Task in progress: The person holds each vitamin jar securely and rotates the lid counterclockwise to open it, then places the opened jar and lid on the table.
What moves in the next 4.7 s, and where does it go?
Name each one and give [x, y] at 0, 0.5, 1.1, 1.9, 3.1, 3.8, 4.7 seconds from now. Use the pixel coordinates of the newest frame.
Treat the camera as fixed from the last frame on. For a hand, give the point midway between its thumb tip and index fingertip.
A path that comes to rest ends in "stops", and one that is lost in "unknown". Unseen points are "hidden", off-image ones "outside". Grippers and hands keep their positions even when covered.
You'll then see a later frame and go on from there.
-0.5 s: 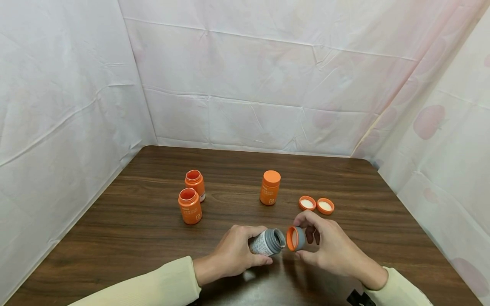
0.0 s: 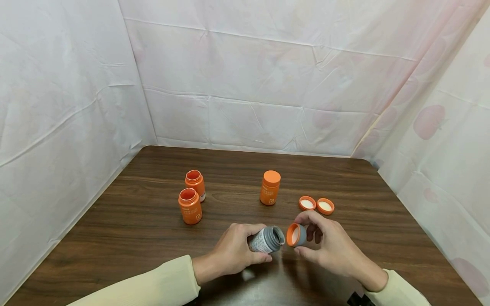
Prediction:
gray vitamin jar: [266, 241] [265, 239] [260, 232] [253, 221] [241, 204] [236, 197] [231, 186]
gray lid with orange inside: [296, 235] [298, 236] [301, 232] [308, 226] [320, 220] [328, 218] [330, 224]
left hand: [272, 251] [271, 248] [266, 238] [259, 226] [244, 206] [239, 199] [233, 188]
right hand: [296, 240] [300, 240] [303, 237] [311, 230] [322, 224] [330, 222] [335, 228]

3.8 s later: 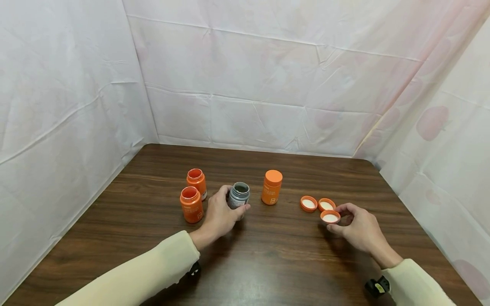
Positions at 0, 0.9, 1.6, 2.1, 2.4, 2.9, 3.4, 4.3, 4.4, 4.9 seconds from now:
gray vitamin jar: [239, 196] [233, 186] [227, 182] [225, 182] [224, 182] stops
left hand: [241, 198] [235, 187] [228, 182] [226, 183] [225, 182] [235, 170] [253, 176] [264, 190] stops
right hand: [331, 222] [336, 228] [337, 228] [332, 228] [329, 227] [324, 227] [317, 226] [302, 236] [300, 237] [298, 241]

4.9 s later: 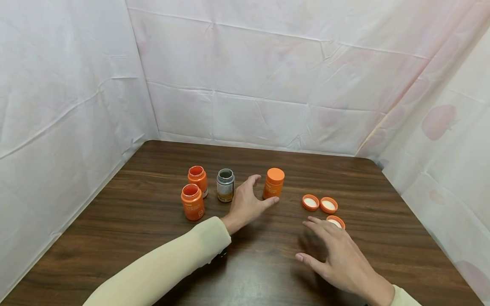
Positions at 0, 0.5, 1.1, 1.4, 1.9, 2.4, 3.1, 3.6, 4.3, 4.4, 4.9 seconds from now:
orange vitamin jar: [273, 190] [273, 190] [273, 189] [273, 189] [270, 189] [270, 193] [267, 202] [265, 210] [260, 217] [260, 218] [260, 223]
orange screw lid: [276, 175] [276, 175] [275, 175] [276, 175] [273, 174] [272, 177] [272, 186] [272, 195] [270, 204] [270, 205] [272, 214]
left hand: [268, 188] [269, 184] [272, 183] [275, 183] [274, 183] [273, 186] [272, 195] [271, 204] [267, 214] [266, 215] [267, 223]

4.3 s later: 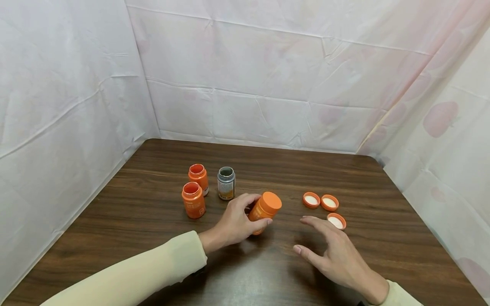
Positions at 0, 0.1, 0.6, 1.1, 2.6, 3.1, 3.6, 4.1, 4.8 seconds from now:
orange vitamin jar: [261, 215] [260, 216] [261, 221] [262, 229] [264, 238] stops
orange screw lid: [271, 202] [271, 203] [273, 212] [277, 222] [281, 234] stops
left hand: [268, 212] [267, 213] [268, 221] [270, 231] [274, 243] [274, 246] stops
right hand: [297, 235] [297, 235] [295, 234] [292, 233] [277, 234] [277, 235] [278, 236] [278, 238] [281, 239]

